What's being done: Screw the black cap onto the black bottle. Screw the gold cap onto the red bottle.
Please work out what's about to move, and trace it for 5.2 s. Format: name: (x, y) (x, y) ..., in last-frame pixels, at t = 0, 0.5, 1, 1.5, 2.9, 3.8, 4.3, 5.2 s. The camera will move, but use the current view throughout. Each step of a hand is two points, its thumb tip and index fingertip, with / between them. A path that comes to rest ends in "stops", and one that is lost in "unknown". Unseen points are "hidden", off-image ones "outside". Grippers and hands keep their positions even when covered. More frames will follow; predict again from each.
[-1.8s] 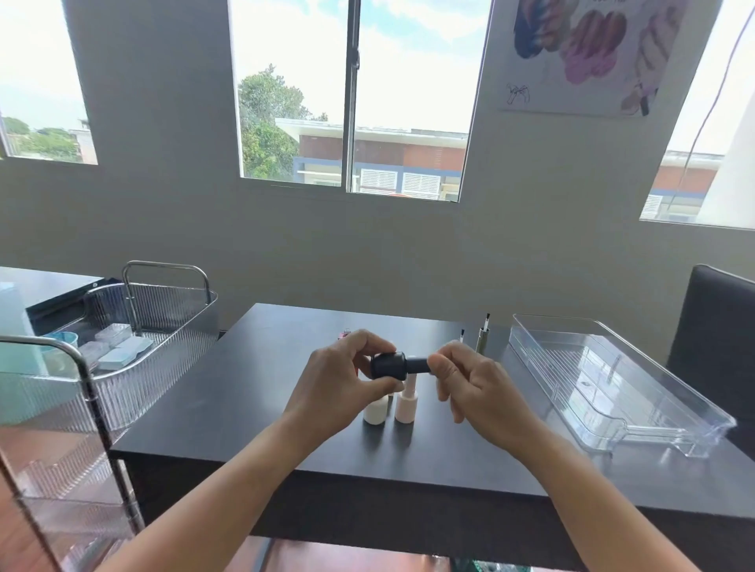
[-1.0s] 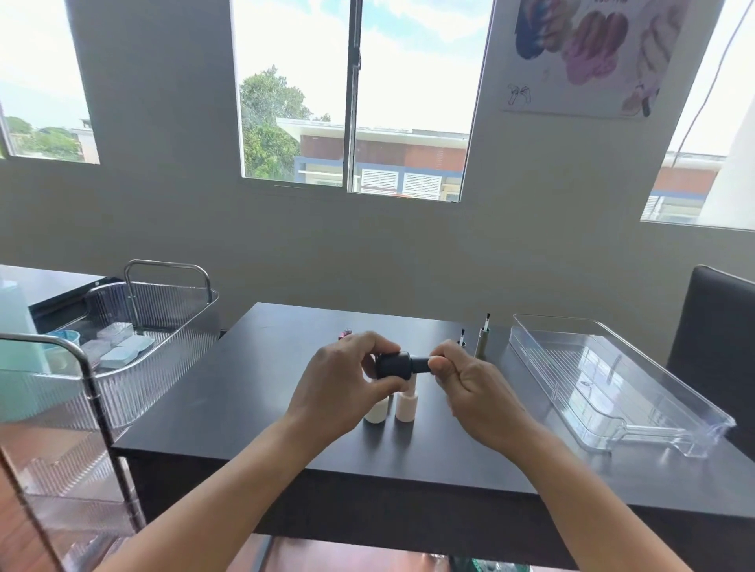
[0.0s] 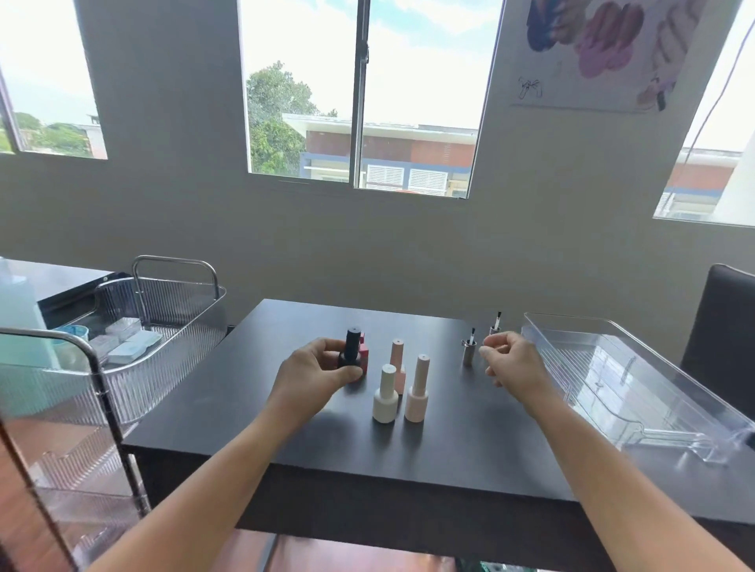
black nail polish bottle: (349, 362) (353, 383) (354, 391) stops
black cap: (353, 341) (356, 361) (355, 364) (355, 364) hidden hidden hidden hidden
dark red square bottle: (363, 357) (363, 357) (363, 357) (363, 357) (365, 332) (384, 339) (391, 340) (394, 344)
rose-gold brush cap: (468, 353) (466, 350) (458, 347) (449, 349) (451, 329) (445, 330) (446, 335) (445, 338)
left hand: (359, 370)/(353, 350) (364, 392)/(356, 371) (329, 368)/(333, 346) (346, 346)/(345, 328) (375, 342)/(376, 321) (395, 349)/(391, 322) (400, 352)/(399, 327) (401, 357)/(404, 329)
right hand: (483, 350)/(484, 348) (459, 352)/(470, 355) (456, 356)/(460, 360) (445, 364)/(444, 363) (442, 330)/(438, 324) (433, 340)/(435, 319) (438, 333)/(435, 337) (440, 328)/(444, 355)

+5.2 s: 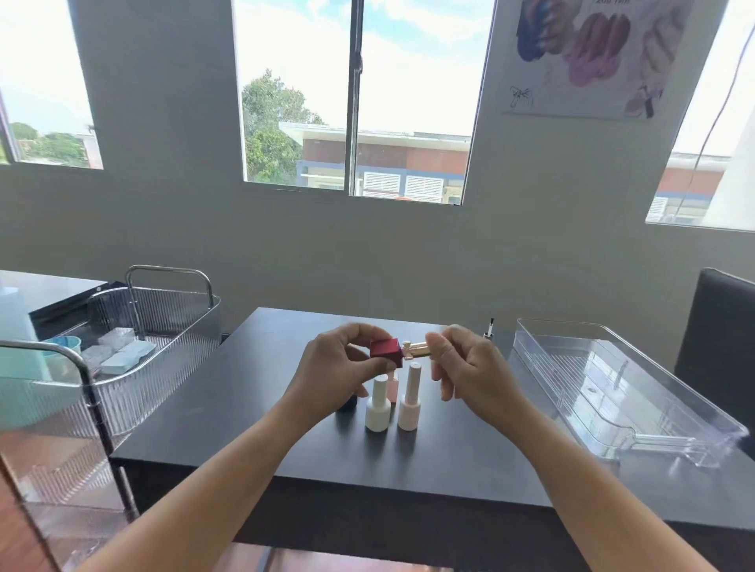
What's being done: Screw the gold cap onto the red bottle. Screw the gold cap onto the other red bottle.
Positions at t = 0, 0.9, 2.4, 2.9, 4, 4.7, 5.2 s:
dark red square bottle: (386, 351) (384, 347) (350, 371) (345, 416) stops
rose-gold brush cap: (419, 349) (415, 347) (364, 351) (347, 387) stops
bright red square bottle: (346, 357) (346, 357) (346, 357) (346, 357) (346, 357) (349, 364) (327, 318)
gold brush cap: (488, 334) (488, 334) hidden (485, 345) (464, 355) (445, 366) (452, 331)
left hand: (393, 365)/(394, 337) (392, 358)/(391, 335) (361, 380)/(357, 357) (350, 421)/(343, 404) (329, 408)/(324, 393) (344, 373)/(342, 366) (333, 329)/(323, 314)
right hand: (430, 335)/(435, 363) (429, 330)/(442, 364) (437, 325)/(435, 346) (480, 354)/(491, 353) (462, 355)/(464, 356) (439, 370)/(440, 365) (453, 337)/(455, 330)

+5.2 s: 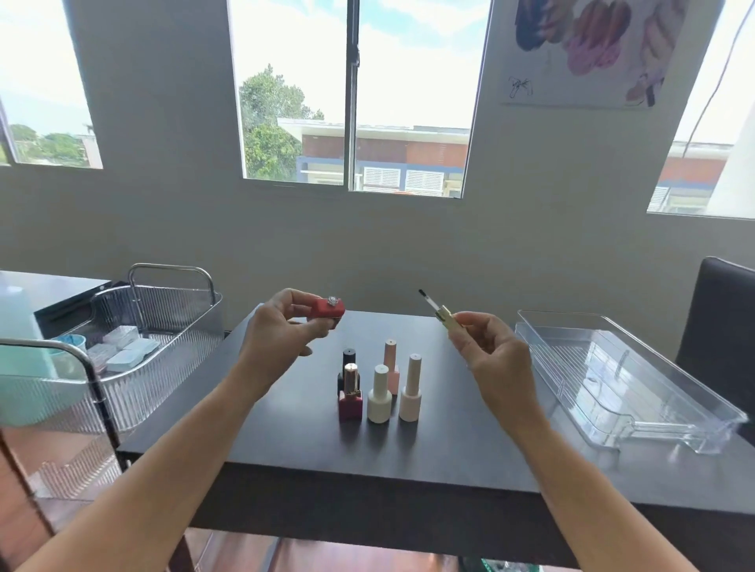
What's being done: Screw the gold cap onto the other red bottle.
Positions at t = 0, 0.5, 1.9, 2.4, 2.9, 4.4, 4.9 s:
bright red square bottle: (327, 310) (350, 322) (379, 327) (382, 341) (385, 342) (382, 338) (386, 347)
gold brush cap: (451, 321) (425, 320) (420, 319) (425, 334) (426, 331) (428, 336) (424, 344)
left hand: (333, 322)/(323, 307) (365, 331)/(356, 311) (400, 340)/(394, 315) (398, 353)/(403, 332) (387, 348)/(397, 327) (391, 346)/(398, 320) (392, 352)/(403, 327)
right hand: (452, 328)/(454, 321) (434, 324)/(424, 314) (431, 327)/(429, 306) (429, 331)/(436, 326) (438, 319)/(442, 331) (430, 343)/(434, 328) (425, 345)/(423, 329)

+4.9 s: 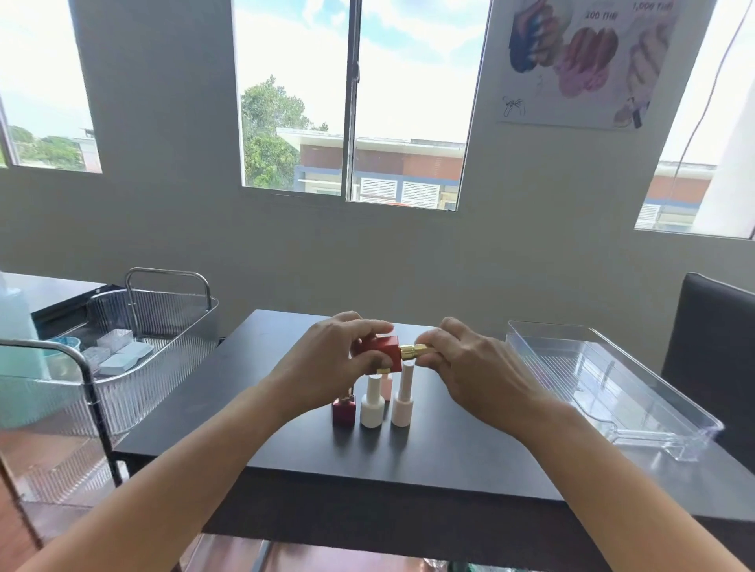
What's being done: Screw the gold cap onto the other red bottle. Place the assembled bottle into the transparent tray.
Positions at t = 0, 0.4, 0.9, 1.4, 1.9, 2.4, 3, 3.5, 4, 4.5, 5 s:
bright red square bottle: (380, 353) (378, 352) (376, 352) (367, 352) (354, 368) (384, 378) (547, 314) (567, 337) (562, 342) stops
gold brush cap: (416, 350) (412, 351) (409, 350) (403, 337) (369, 331) (390, 335) (543, 279) (568, 315) (567, 321) stops
pale pink round nail polish bottle: (402, 406) (402, 406) (402, 406) (402, 406) (402, 406) (413, 401) (602, 327) (596, 333) (586, 339) (583, 340) (580, 342)
left hand: (386, 358)/(396, 334) (387, 359)/(391, 341) (388, 362)/(383, 340) (386, 359)/(377, 339) (361, 378)/(356, 360) (391, 383)/(381, 361) (546, 313)/(543, 294) (563, 331)/(556, 330) (558, 331)/(557, 326) (569, 323)/(561, 318) (567, 294)/(564, 294)
right hand: (418, 351)/(416, 336) (417, 346)/(414, 349) (412, 344)/(410, 351) (393, 341)/(395, 330) (398, 370)/(406, 348) (419, 374)/(418, 373) (611, 306)/(604, 300) (602, 313)/(598, 316) (590, 319)/(588, 320) (585, 320)/(586, 315) (605, 296)/(602, 292)

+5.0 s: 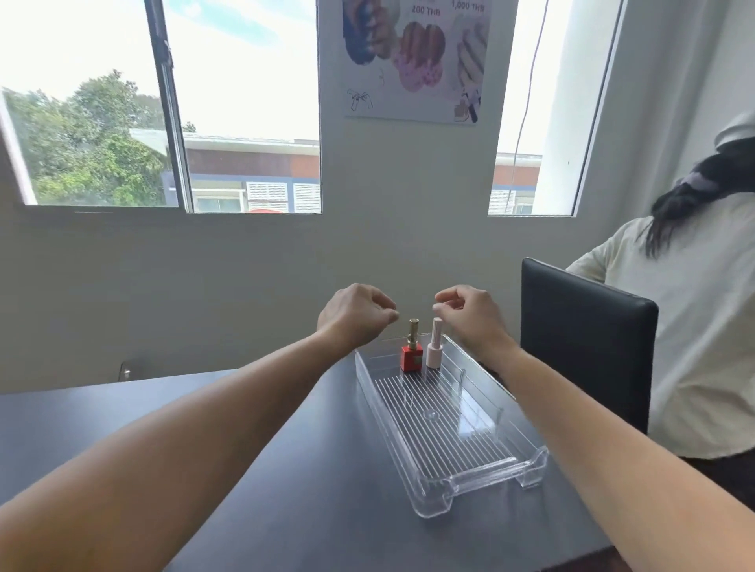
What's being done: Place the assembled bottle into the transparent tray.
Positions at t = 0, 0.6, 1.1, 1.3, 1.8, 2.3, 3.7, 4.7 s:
black cap: hidden outside hidden hidden hidden hidden hidden (9, 529)
dark red square bottle: outside outside outside outside (184, 501) (376, 352) (369, 367) (369, 367)
rose-gold brush cap: (28, 561) (28, 561) (18, 561) (18, 560) (176, 458) (373, 330) (368, 347) (368, 347)
white round nail polish bottle: outside outside outside outside (257, 455) (405, 346) (386, 362) (386, 362)
peach square nail polish bottle: (65, 571) (65, 571) (65, 571) (65, 571) (65, 571) hidden hidden (52, 563)
left hand: (397, 311)/(396, 310) (64, 465)/(68, 464) outside/(16, 542) outside/(19, 550) (171, 456)/(173, 441) (372, 327)/(373, 322) (346, 325)/(347, 321) (40, 530)/(60, 478)
right hand: (438, 306)/(437, 301) (219, 426)/(218, 436) (62, 545)/(96, 503) (73, 535)/(89, 518) (268, 409)/(264, 410) (409, 322)/(406, 323) (382, 326)/(375, 330) (115, 474)/(133, 448)

